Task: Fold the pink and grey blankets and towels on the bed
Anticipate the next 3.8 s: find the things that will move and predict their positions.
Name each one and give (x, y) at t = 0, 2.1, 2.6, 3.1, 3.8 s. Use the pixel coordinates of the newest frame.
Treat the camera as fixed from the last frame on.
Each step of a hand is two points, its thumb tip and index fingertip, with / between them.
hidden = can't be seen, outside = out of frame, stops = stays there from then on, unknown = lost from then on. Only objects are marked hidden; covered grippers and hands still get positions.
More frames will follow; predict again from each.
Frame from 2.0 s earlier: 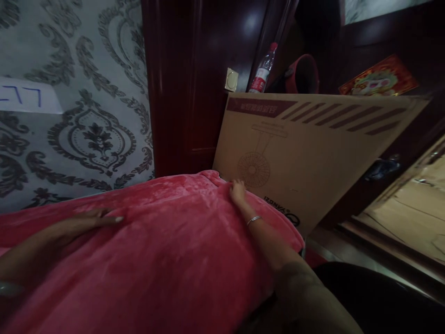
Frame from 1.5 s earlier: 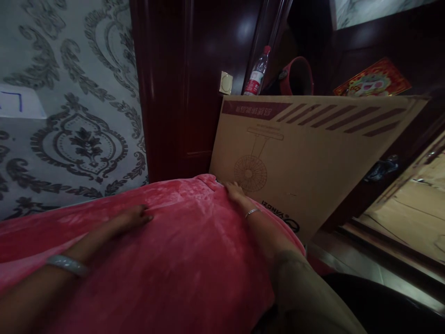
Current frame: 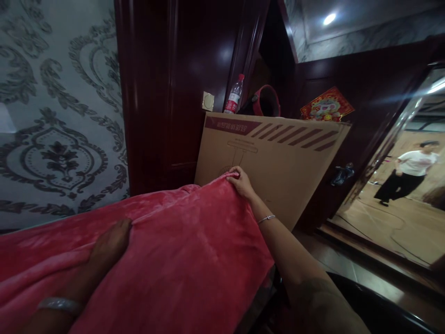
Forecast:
pink fleece blanket: (163, 269) (141, 312) outside (96, 327) outside
left hand: (127, 225)/(132, 226) (136, 239)/(134, 239) (5, 270)/(17, 259) (5, 278)/(10, 280) (12, 280)/(8, 289)
right hand: (227, 178)/(230, 174) (233, 179)/(230, 178) (235, 173)/(234, 173) (221, 181)/(219, 182) (110, 242)/(112, 240)

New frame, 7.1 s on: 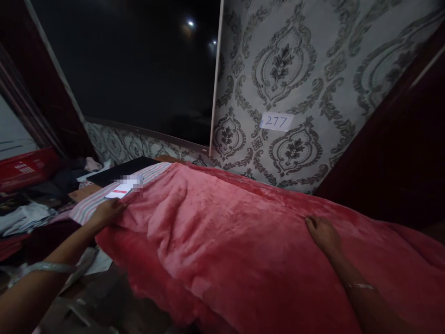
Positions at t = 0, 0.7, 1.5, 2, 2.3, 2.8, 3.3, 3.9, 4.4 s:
pink fleece blanket: (250, 255) (242, 251) (309, 305) (297, 289) (294, 291) (299, 288) (298, 288) (303, 288) (302, 289)
right hand: (306, 218)/(304, 220) (319, 214)/(315, 208) (271, 227)/(272, 213) (244, 202)/(238, 197) (276, 199)/(274, 201) (274, 200)/(276, 190) unknown

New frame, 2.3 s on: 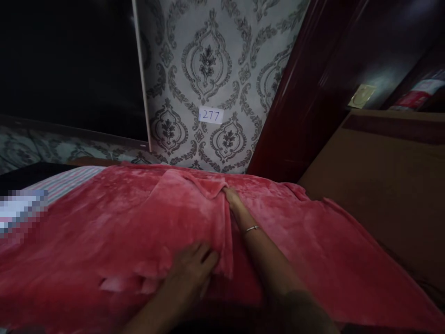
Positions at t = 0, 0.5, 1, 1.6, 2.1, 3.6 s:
pink fleece blanket: (233, 250) (237, 247) (235, 247) (240, 246) (239, 247) (255, 243)
left hand: (200, 267)/(214, 259) (203, 278)/(217, 264) (209, 283)/(221, 266) (230, 287)/(239, 286) (238, 302)/(245, 293) (197, 191)/(195, 183)

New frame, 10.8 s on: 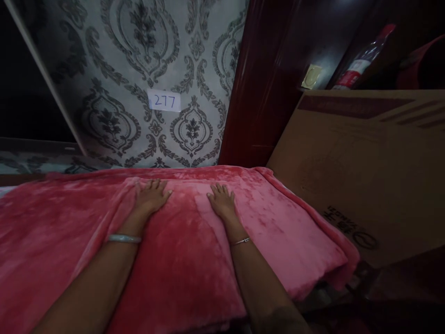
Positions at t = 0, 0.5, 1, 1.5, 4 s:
pink fleece blanket: (191, 250) (189, 246) (183, 251) (183, 254) (172, 252)
left hand: (170, 190)/(165, 181) (152, 189)/(149, 181) (210, 202)/(209, 190) (200, 205)/(199, 192) (131, 196)/(138, 187)
right hand: (208, 194)/(210, 186) (213, 194)/(216, 186) (213, 186)/(208, 180) (211, 194)/(208, 187) (174, 190)/(176, 184)

